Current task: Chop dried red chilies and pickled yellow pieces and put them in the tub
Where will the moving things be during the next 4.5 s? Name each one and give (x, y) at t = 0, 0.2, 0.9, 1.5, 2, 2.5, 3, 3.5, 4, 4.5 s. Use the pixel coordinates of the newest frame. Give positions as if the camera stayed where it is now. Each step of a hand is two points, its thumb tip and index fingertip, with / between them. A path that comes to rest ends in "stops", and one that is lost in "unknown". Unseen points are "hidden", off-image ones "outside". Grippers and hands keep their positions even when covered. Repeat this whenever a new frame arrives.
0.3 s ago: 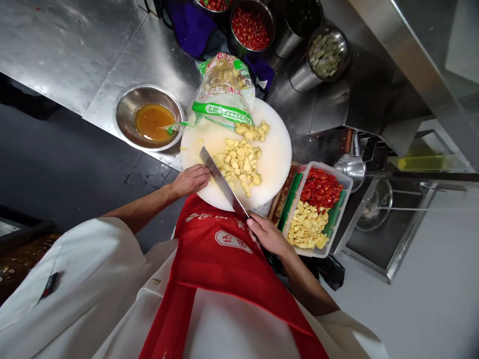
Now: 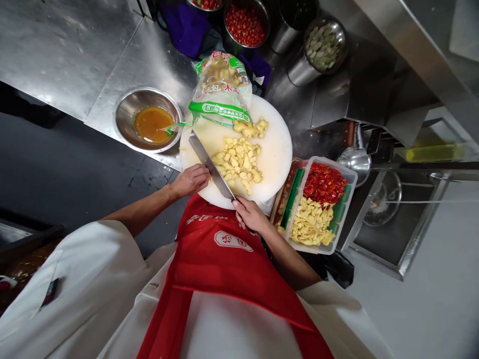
steel cleaver with black handle: (213, 168) (219, 164) (292, 165) (238, 179) (239, 190) (240, 189) (244, 184) (248, 179) (242, 179) (234, 207)
knob of yellow pickled ginger: hidden hidden hidden hidden hidden hidden (251, 127) (243, 123) (209, 147) (206, 142)
left hand: (209, 180)/(212, 179) (210, 177)/(214, 177) (250, 147)/(247, 142) (212, 167)/(207, 164) (261, 156)/(263, 145) (249, 154)/(250, 143) (256, 154)/(263, 155) (254, 116)/(253, 104) (203, 152)/(203, 143) (202, 147)/(201, 142)
right hand: (234, 203)/(231, 210) (240, 202)/(234, 204) (296, 210)/(281, 196) (260, 210)/(249, 201) (250, 215)/(243, 204) (250, 216)/(243, 205) unknown

